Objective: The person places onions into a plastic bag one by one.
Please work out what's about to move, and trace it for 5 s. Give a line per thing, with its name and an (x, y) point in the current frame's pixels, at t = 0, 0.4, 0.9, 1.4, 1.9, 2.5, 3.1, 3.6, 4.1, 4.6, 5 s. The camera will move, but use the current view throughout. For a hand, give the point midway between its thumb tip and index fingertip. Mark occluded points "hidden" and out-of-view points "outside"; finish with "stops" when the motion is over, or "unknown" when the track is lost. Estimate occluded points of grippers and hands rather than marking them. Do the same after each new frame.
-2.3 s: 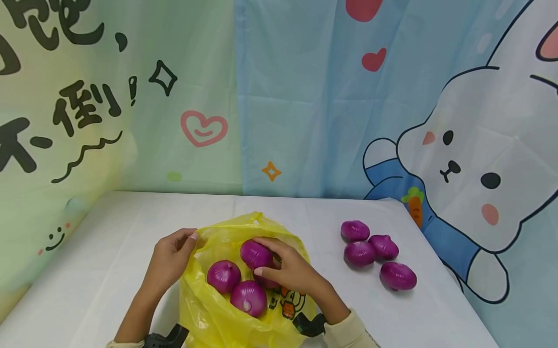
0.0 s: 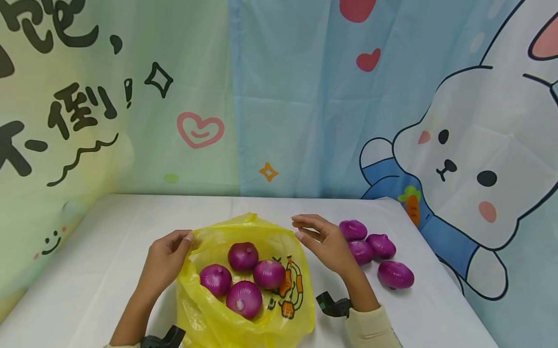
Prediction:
purple onion: (360, 252) (360, 252) (360, 252) (360, 252) (360, 252) (351, 256) (346, 247) (333, 231) (302, 237) (272, 256) (260, 268)
right hand: (303, 225) (323, 220) (350, 220) (358, 225) (356, 234) (347, 248) (343, 238) (331, 223) (304, 227) (274, 247) (259, 261)

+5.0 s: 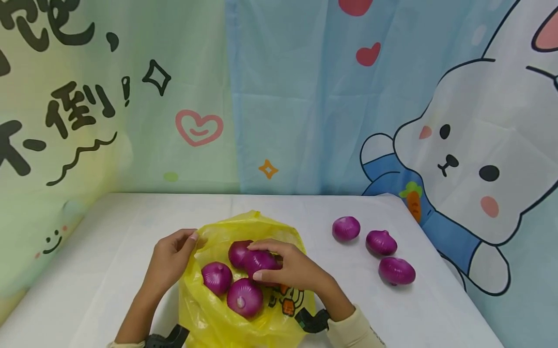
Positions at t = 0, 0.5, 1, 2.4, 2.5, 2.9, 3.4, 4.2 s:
purple onion: (260, 265) (238, 267) stops
purple onion: (397, 272) (397, 272) (397, 272) (397, 272) (397, 272) (393, 272) (388, 275) (364, 254)
right hand: (259, 258) (255, 259) (258, 260) (385, 242) (393, 243) (397, 253) (387, 261) (371, 242)

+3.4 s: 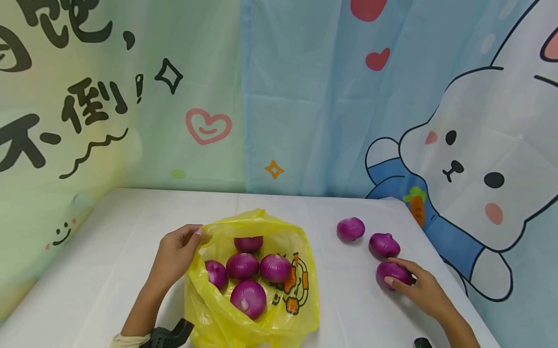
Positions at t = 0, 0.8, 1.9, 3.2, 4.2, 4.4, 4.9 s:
purple onion: (394, 276) (372, 254) (329, 235) (276, 246) (274, 242) stops
right hand: (390, 264) (375, 244) (337, 226) (281, 238) (278, 243) (279, 243) (295, 232)

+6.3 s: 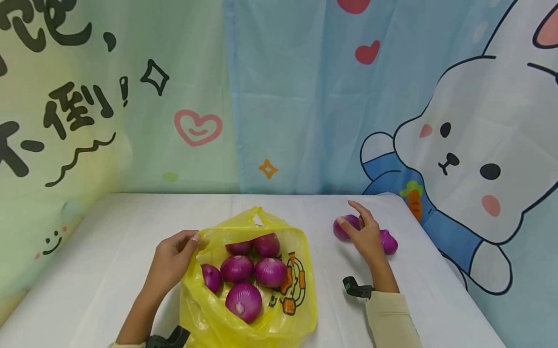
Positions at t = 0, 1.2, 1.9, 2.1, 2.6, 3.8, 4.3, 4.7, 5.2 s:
purple onion: (346, 227) (341, 229) (331, 220) (328, 216) (314, 212) (266, 257) (263, 263) (258, 255) (260, 252)
right hand: (349, 208) (343, 220) (334, 212) (331, 209) (319, 207) (271, 250) (265, 257) (263, 250) (273, 243)

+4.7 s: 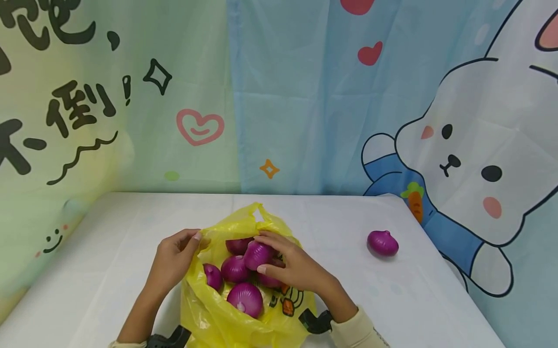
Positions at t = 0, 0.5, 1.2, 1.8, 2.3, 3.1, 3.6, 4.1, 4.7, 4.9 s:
purple onion: (383, 244) (383, 244) (383, 244) (383, 244) (383, 244) (383, 244) (381, 244) (377, 240) (359, 223) (350, 214)
right hand: (264, 250) (274, 243) (312, 219) (342, 209) (379, 205) (392, 214) (382, 227) (378, 224) (361, 210) (351, 203)

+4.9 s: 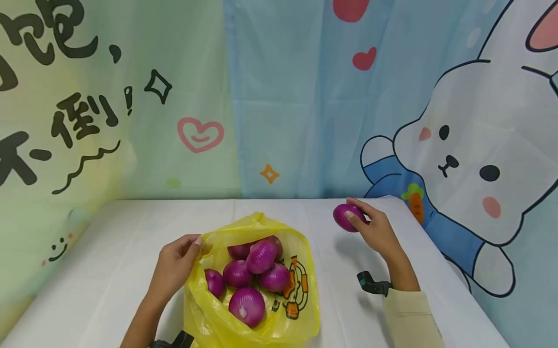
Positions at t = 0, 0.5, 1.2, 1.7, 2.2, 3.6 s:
purple onion: (349, 217) (322, 209) (254, 228) (226, 270) (222, 263) (212, 262)
right hand: (351, 206) (326, 199) (261, 218) (226, 259) (219, 254) (259, 236)

